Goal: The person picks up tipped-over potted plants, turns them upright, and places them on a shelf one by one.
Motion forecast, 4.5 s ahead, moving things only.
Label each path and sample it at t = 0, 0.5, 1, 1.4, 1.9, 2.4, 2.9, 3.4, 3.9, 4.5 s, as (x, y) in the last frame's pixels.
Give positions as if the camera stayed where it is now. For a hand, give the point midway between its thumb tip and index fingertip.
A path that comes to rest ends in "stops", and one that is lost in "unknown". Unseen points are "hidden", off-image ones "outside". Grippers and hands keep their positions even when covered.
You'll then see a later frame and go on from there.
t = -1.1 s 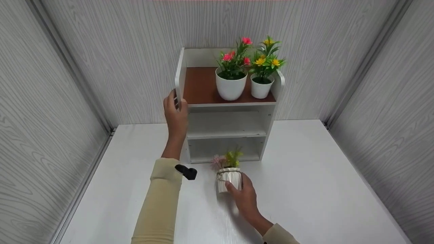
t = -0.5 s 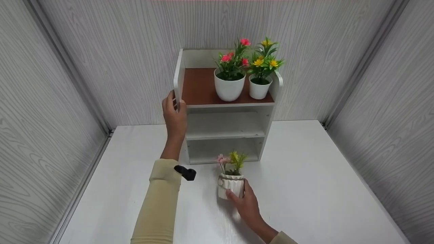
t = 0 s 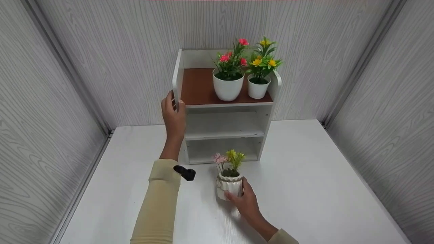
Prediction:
ribbed white pot with pink and yellow flowers: (230, 186) (227, 185) (230, 182) (231, 181) (231, 182) (232, 182) (232, 182) (232, 182) (233, 185) (233, 177)
right hand: (232, 180) (228, 179) (229, 176) (232, 178) (233, 178) (236, 175) (232, 173) (230, 173) (232, 174) (232, 169)

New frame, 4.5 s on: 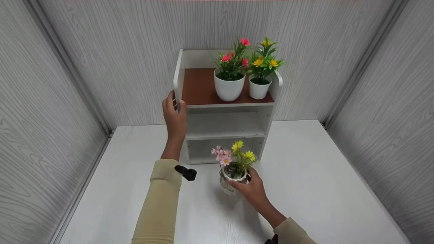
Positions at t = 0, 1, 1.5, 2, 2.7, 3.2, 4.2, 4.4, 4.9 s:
ribbed white pot with pink and yellow flowers: (233, 178) (225, 141) (217, 125) (208, 109) (201, 99) (198, 94) stops
right hand: (233, 169) (224, 133) (217, 115) (206, 98) (199, 86) (197, 81) (198, 80) (198, 79) (198, 76)

